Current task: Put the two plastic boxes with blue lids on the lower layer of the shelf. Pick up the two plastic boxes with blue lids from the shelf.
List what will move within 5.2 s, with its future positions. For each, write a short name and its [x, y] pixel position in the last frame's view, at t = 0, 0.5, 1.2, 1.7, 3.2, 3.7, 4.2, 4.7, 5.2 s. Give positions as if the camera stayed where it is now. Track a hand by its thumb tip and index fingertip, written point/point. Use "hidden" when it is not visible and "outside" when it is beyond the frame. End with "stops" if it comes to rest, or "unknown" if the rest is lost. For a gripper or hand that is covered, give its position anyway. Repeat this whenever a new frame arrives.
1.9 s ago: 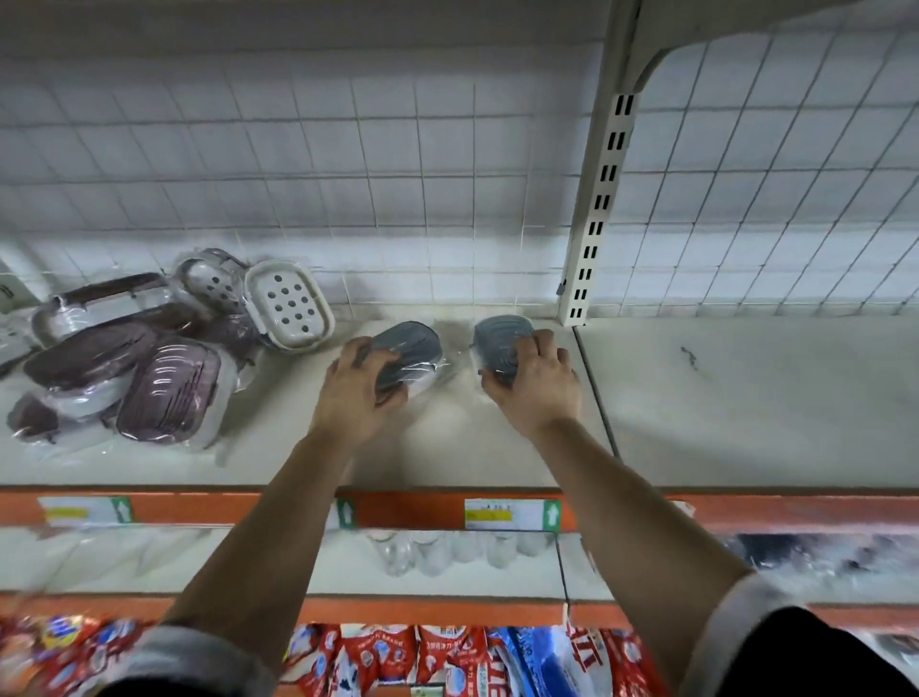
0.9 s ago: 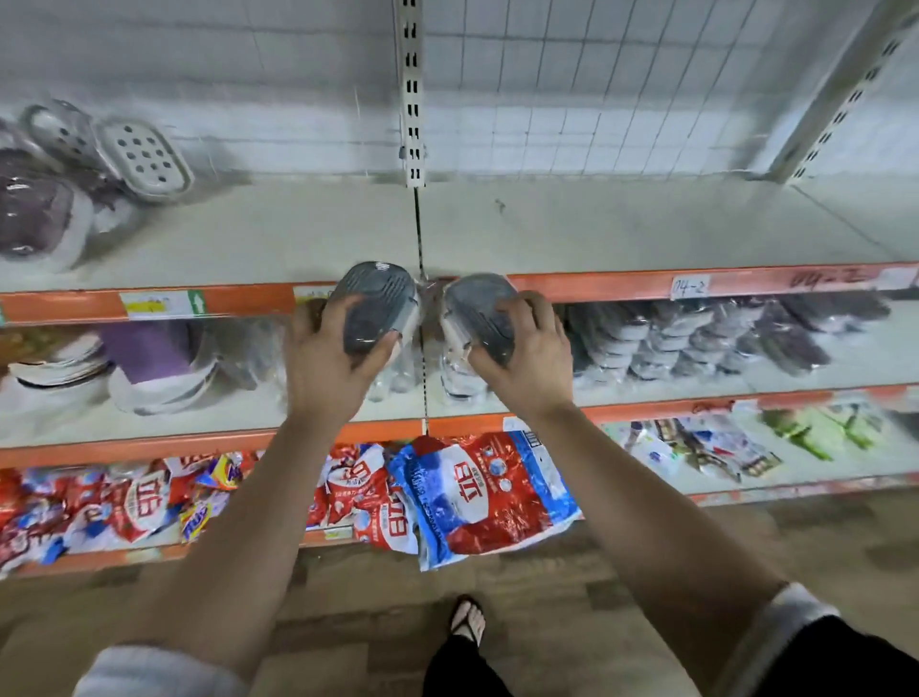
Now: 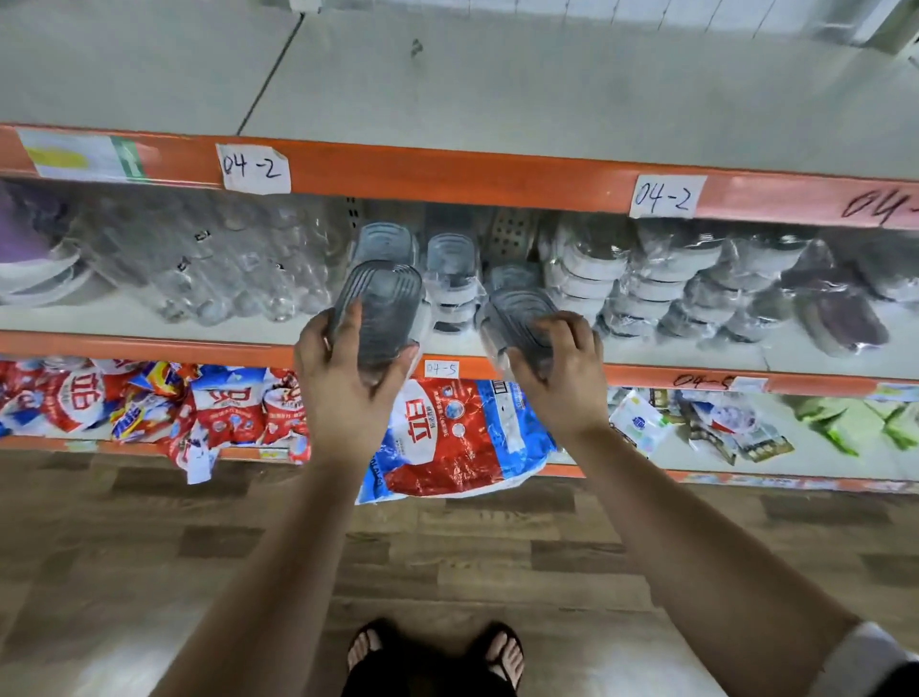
blue-lidded plastic box: [381, 313] [364, 253] [366, 262] [368, 260] [380, 253] stops
blue-lidded plastic box: [520, 328] [513, 261] [510, 266] [510, 267] [516, 275] stops
left hand: [409, 346]/[359, 304] [391, 279]/[346, 249] [386, 284]/[347, 256] [381, 292]/[362, 258] [476, 223]/[450, 195] [508, 210]/[498, 220] [529, 199]/[526, 193] [537, 208]/[523, 198] [540, 218]/[527, 200]
right hand: [516, 349]/[536, 336] [499, 278]/[517, 270] [494, 284]/[510, 270] [487, 299]/[497, 283] [519, 319]/[521, 307] [531, 324]/[531, 309] stops

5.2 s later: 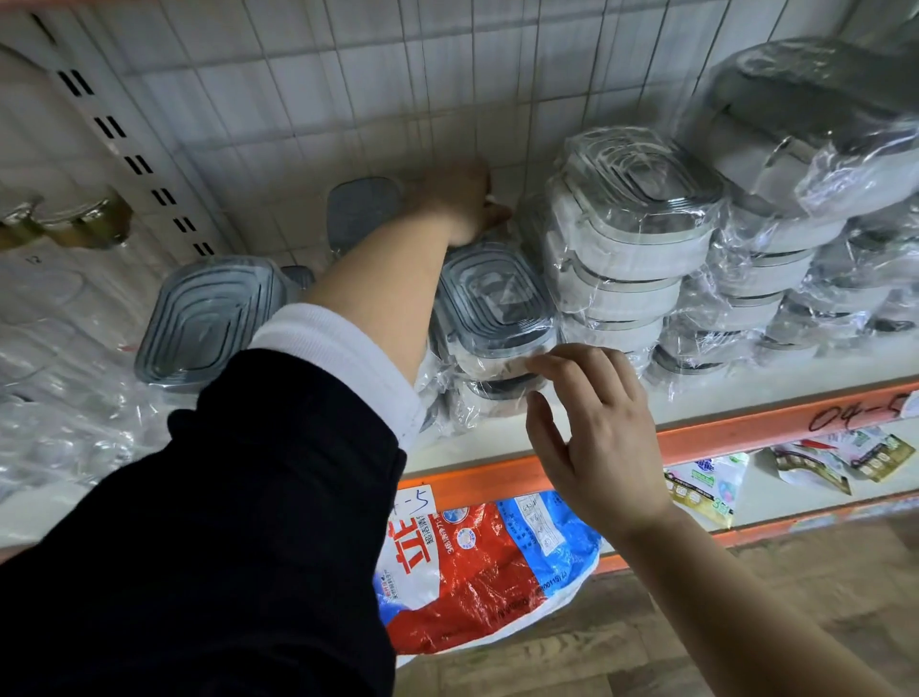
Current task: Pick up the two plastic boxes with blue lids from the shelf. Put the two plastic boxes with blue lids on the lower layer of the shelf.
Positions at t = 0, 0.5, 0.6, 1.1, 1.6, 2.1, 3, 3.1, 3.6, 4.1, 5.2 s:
blue-lidded plastic box: [481, 216] [470, 167] [452, 115] [390, 228] [357, 286] [351, 279] [346, 294] [345, 295] [342, 303] stops
left hand: [510, 207]/[481, 187] [500, 146]/[458, 127] [488, 130]/[443, 109] [448, 290]/[381, 246] [390, 326]/[355, 285] [401, 349]/[361, 294] unknown
right hand: [539, 389]/[532, 361] [543, 394]/[536, 364] [545, 397]/[540, 369] [525, 432]/[514, 393] [508, 449]/[501, 413] [512, 450]/[501, 410] unknown

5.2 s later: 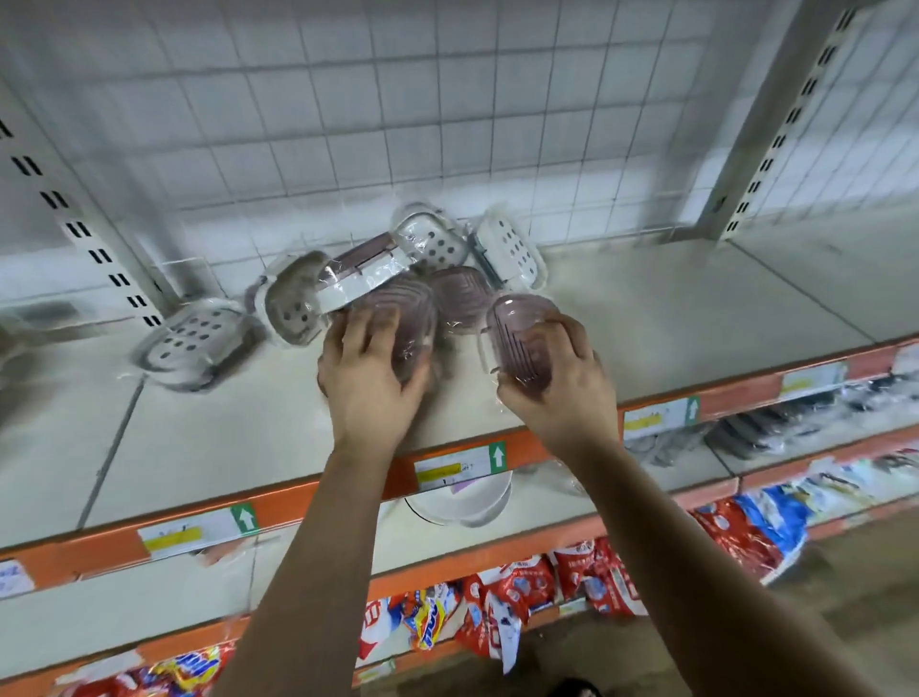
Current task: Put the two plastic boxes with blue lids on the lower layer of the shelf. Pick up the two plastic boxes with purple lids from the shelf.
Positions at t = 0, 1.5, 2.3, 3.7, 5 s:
purple-lidded plastic box: [396, 325] outside outside outside outside
purple-lidded plastic box: [521, 339] outside outside outside outside
left hand: [424, 342]/[390, 318] outside outside outside outside
right hand: [504, 377]/[528, 338] outside outside outside outside

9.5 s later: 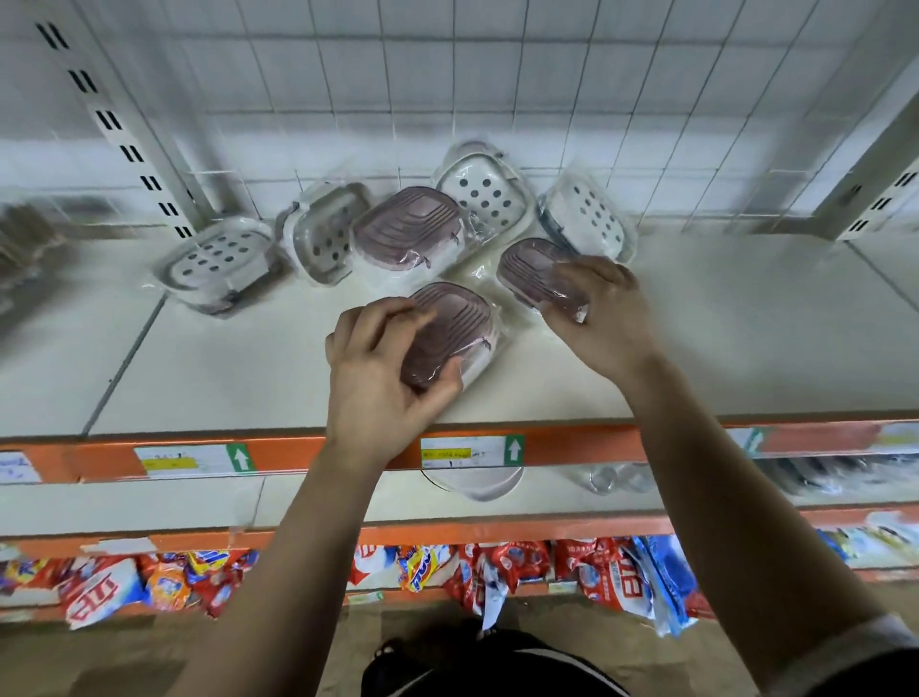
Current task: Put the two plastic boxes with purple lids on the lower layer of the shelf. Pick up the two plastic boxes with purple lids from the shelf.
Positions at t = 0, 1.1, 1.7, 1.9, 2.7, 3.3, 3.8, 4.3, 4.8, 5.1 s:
purple-lidded plastic box: [448, 335] [773, 468] outside outside outside outside outside outside outside outside
purple-lidded plastic box: [546, 277] outside outside outside outside outside outside outside outside outside
left hand: [452, 357]/[431, 315] [778, 501]/[757, 429] outside outside outside outside outside outside outside outside
right hand: [543, 303]/[552, 279] outside outside outside outside outside outside outside outside outside

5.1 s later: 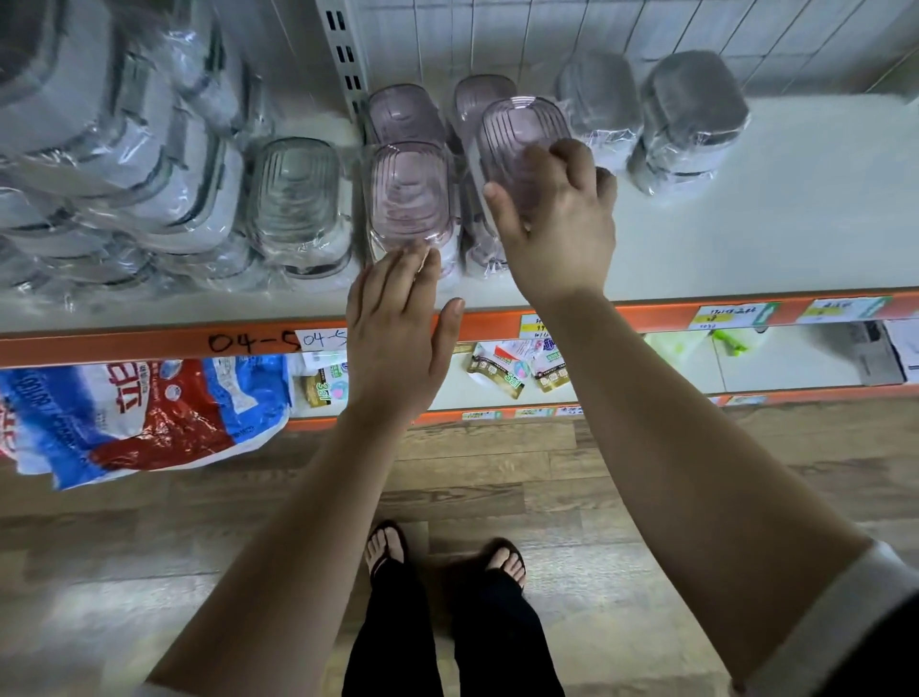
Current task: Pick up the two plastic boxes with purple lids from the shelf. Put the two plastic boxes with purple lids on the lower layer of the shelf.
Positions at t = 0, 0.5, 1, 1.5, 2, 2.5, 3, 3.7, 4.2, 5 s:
left hand: [447, 289]/[426, 250] [384, 335]/[359, 312] outside unknown
right hand: [491, 182]/[522, 157] [495, 316]/[504, 276] outside unknown

